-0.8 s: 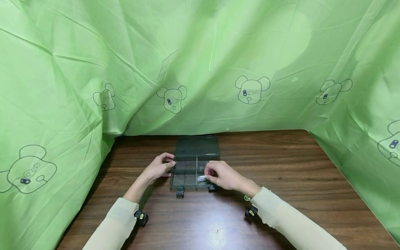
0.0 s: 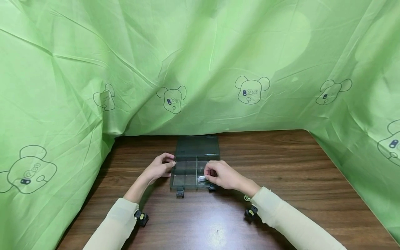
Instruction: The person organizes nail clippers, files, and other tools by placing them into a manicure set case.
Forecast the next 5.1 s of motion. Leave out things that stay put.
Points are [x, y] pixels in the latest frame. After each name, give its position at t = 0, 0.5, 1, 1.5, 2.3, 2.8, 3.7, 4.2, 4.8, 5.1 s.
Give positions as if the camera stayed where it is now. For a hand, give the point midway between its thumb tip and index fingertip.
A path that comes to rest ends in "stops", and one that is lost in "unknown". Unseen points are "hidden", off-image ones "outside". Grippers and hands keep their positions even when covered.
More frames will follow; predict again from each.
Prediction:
large silver nail clipper: [248, 198] [248, 198] [248, 198] [255, 194] [237, 179] [214, 172] [185, 178] [181, 178] [184, 181] [184, 182]
right hand: [205, 177] [218, 173] [246, 185] [257, 197] [239, 183] [216, 175] [186, 181] [183, 181] [189, 178] [213, 180]

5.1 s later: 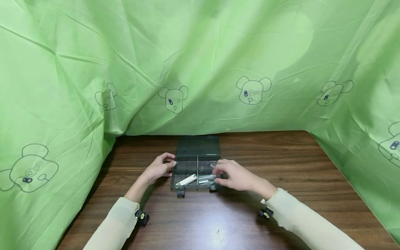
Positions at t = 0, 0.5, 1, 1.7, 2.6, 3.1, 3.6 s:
small silver nail clipper: [264, 201] [264, 201] [268, 198] [257, 192] [195, 176] [184, 175] [184, 177]
right hand: [213, 180] [252, 189] [266, 199] [258, 195] [196, 178] [183, 178] [183, 177]

